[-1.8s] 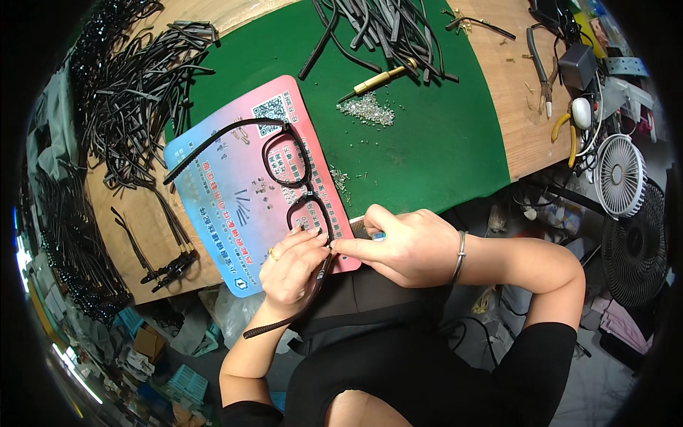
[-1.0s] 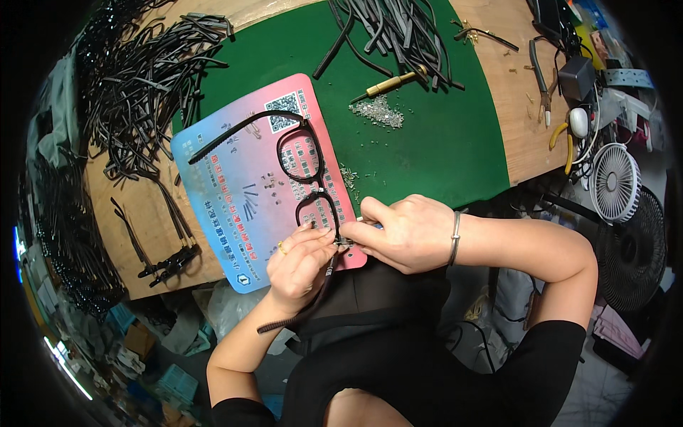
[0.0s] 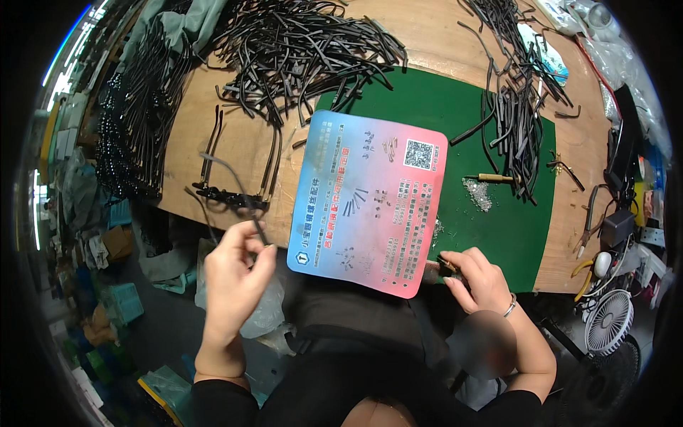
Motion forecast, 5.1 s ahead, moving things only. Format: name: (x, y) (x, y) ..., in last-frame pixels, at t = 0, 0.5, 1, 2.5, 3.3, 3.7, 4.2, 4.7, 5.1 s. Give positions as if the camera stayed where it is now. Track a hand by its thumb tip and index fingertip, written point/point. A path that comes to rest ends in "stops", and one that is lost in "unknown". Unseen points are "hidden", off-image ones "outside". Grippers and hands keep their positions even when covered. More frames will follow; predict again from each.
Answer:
dark eyeglasses frame with temples: (233, 213) (229, 195) (244, 202) stops
green electric screwdriver with brass tip: (450, 268) (456, 266) (453, 267) (583, 213) (477, 267) (471, 263) (471, 259) (485, 243) (486, 242)
black eyeglass temple arm: hidden hidden hidden (415, 261) (439, 278) (432, 282) (401, 270) (407, 261) (399, 262)
left hand: (272, 252)/(264, 232) (276, 202)/(270, 193) (262, 100)/(271, 95) (416, 266)/(428, 246) (438, 280)/(447, 270) (432, 285)/(441, 277) (406, 268)/(421, 255) (410, 254)/(422, 242) (403, 256)/(412, 241)
right hand: (449, 279)/(447, 254) (451, 274)/(449, 253) (447, 273)/(447, 254) (570, 203)/(571, 210) (452, 262)/(457, 257) (449, 267)/(444, 263) (460, 269)/(466, 246) (471, 251)/(472, 222) (471, 251)/(472, 220)

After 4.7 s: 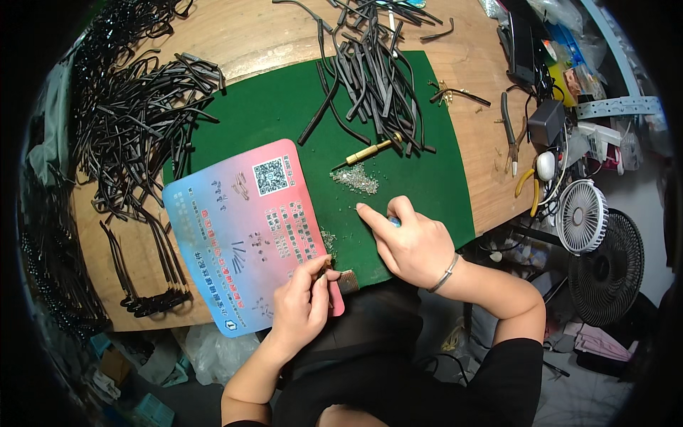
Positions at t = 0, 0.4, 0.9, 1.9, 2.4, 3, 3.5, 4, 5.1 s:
green electric screwdriver with brass tip: (394, 222) (394, 222) (345, 278) (356, 288) (338, 274) (346, 276) (351, 277) (359, 248) (346, 285)
black eyeglass temple arm: (319, 283) (311, 290) (319, 282) (321, 282) (314, 280) (318, 281) (322, 279) (338, 298) (321, 284)
left hand: (319, 274)/(325, 257) (311, 283)/(313, 263) (314, 275)/(314, 258) (316, 270)/(315, 252) (314, 267)/(313, 249) (317, 270)/(316, 255) (316, 267)/(315, 251) (341, 296)/(347, 272) (317, 274)/(315, 256)
right hand: (383, 237)/(367, 210) (383, 237)/(365, 208) (353, 287)/(335, 269) (334, 271)/(324, 268) (328, 270)/(319, 257) (338, 279)/(328, 270) (347, 286)/(340, 261) (336, 277)/(330, 247) (344, 294)/(326, 268)

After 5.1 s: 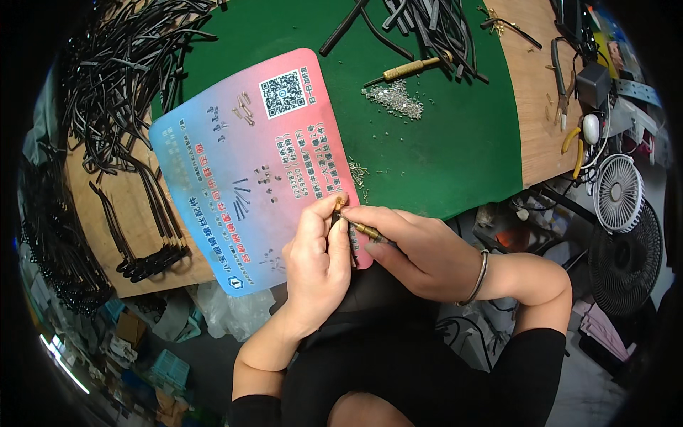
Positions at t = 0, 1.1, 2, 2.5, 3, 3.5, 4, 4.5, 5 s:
green electric screwdriver with brass tip: (378, 236) (383, 240) (500, 136) (511, 30) (498, 81) (445, 209) (423, 213) (416, 208) (428, 162)
black eyeglass temple arm: (345, 233) (347, 228) (229, 121) (259, 286) (288, 273) (350, 255) (328, 284) (346, 269) (365, 237)
black eyeglass temple arm: (349, 19) (349, 19) (296, 34) (304, 257) (317, 251) (379, 238) (371, 257) (371, 247) (377, 228)
left hand: (340, 220)/(339, 197) (333, 207)/(333, 181) (272, 96)/(265, 91) (319, 272)/(303, 250) (327, 258)/(322, 232) (378, 246)/(389, 220) (371, 261)/(388, 245) (362, 252)/(381, 222) (366, 238)/(377, 206)
right hand: (375, 247)/(354, 212) (383, 261)/(373, 220) (486, 141)/(480, 133) (491, 31)/(501, 47) (480, 7)/(478, 7) (415, 227)/(418, 211) (392, 254)/(395, 234) (387, 239)/(386, 200) (411, 186)/(422, 133)

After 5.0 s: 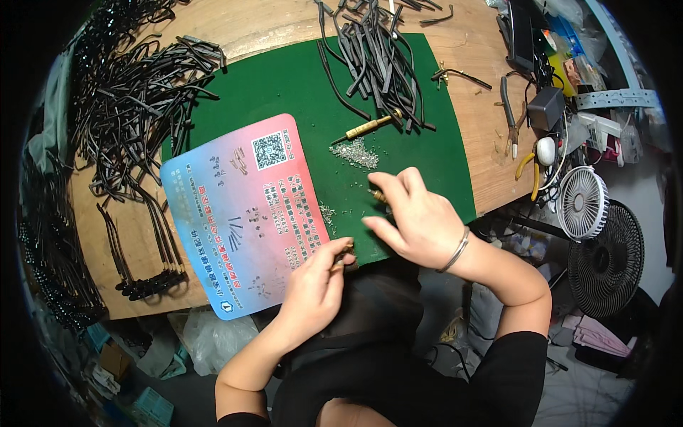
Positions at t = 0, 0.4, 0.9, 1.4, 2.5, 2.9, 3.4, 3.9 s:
green electric screwdriver with brass tip: (384, 202) (395, 201) (392, 201) (344, 256) (331, 247) (369, 235) (378, 189) (208, 23)
black eyeglass temple arm: (336, 267) (304, 274) (297, 262) (299, 259) (300, 254) (294, 246) (291, 297) (246, 279)
black eyeglass temple arm: (346, 259) (315, 266) (311, 251) (313, 255) (315, 256) (306, 246) (311, 276) (255, 229)
left hand: (337, 268)/(345, 241) (308, 270)/(314, 245) (310, 251)/(314, 231) (306, 252)/(309, 229) (303, 252)/(305, 223) (298, 243)/(293, 207) (288, 251)/(291, 212) (298, 239)/(313, 237)
right hand: (371, 222)/(378, 179) (381, 214)/(370, 188) (382, 217)/(364, 188) (346, 270)/(331, 248) (324, 251)/(321, 250) (371, 249)/(360, 218) (363, 205)/(363, 191) (196, 36)/(211, 31)

